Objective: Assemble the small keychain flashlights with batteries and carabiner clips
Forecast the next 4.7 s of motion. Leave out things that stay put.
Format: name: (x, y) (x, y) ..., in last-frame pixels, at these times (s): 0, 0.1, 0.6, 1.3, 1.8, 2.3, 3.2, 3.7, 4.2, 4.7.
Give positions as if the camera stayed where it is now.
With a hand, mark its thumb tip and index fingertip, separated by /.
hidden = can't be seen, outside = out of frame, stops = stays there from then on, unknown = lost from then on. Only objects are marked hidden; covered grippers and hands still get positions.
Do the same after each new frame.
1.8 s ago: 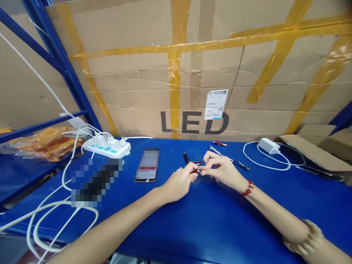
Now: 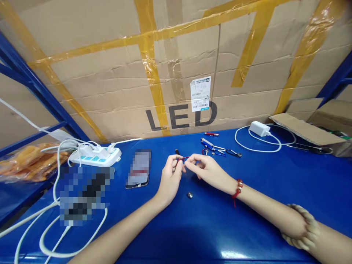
right hand: (186, 163)/(187, 170) (183, 174)/(186, 179) (179, 201)/(178, 200) (180, 199)/(178, 197) (178, 202)/(179, 195) (179, 200)/(179, 197) (182, 200)/(178, 199) unknown

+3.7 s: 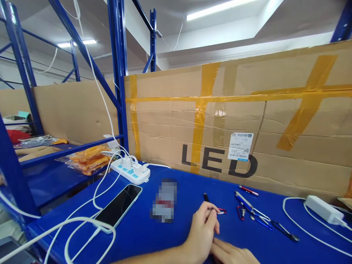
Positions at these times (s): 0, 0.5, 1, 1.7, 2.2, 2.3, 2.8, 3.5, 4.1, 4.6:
silver flashlight end cap: hidden hidden hidden hidden hidden hidden (224, 233) (221, 234) (215, 241) hidden
left hand: (219, 207)/(220, 213) (223, 210)/(223, 217) (220, 208)/(221, 215) (219, 208)/(222, 213) (218, 208)/(221, 212) (217, 207)/(220, 211) (220, 211)/(225, 215) (222, 212)/(224, 214) (218, 208)/(221, 211) (212, 203)/(215, 205)

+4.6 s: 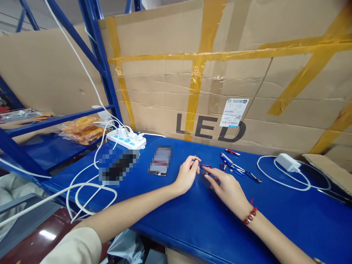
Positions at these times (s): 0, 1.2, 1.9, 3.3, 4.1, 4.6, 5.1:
red flashlight body: hidden (203, 166) (210, 181) (209, 181) (205, 178) (205, 176) (206, 175)
silver flashlight end cap: hidden (210, 165) (216, 181) (212, 181) (210, 180) hidden hidden
left hand: (199, 160)/(202, 162) (205, 168)/(208, 171) (213, 182)/(215, 184) (207, 182)/(210, 183) (208, 181)/(208, 180) (207, 178)/(212, 175) (206, 176)/(213, 175)
right hand: (207, 175)/(201, 169) (210, 165)/(206, 166) (216, 182)/(218, 183) (212, 182)/(213, 186) (209, 180)/(213, 186) (210, 177)/(212, 183) (210, 171)/(215, 181)

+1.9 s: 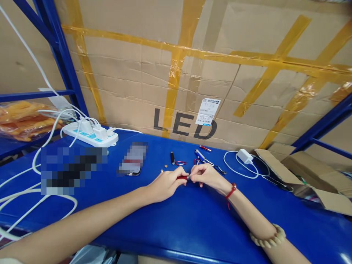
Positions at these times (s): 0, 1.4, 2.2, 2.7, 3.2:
left hand: (185, 179)/(188, 180) (180, 178)/(183, 179) (181, 177)/(182, 176) (181, 175)/(185, 171) (180, 173)/(186, 172)
right hand: (188, 178)/(190, 179) (184, 179)/(186, 182) (182, 177)/(186, 182) (183, 173)/(185, 179) (183, 167)/(188, 177)

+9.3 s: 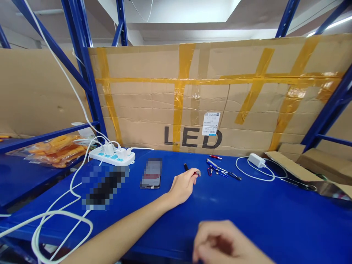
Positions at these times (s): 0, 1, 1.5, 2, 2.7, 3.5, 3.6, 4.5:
red flashlight body: (196, 173) (216, 186) (223, 188) (221, 190) (221, 185) (223, 191) stops
silver flashlight end cap: (199, 173) (222, 186) (228, 188) (226, 190) (225, 184) (228, 191) stops
left hand: (195, 173)/(200, 175) (218, 186)/(219, 193) (225, 189)/(226, 190) (222, 192)/(223, 192) (225, 187)/(227, 188) (226, 194)/(224, 193) (225, 194)/(224, 193) (227, 194)/(228, 192)

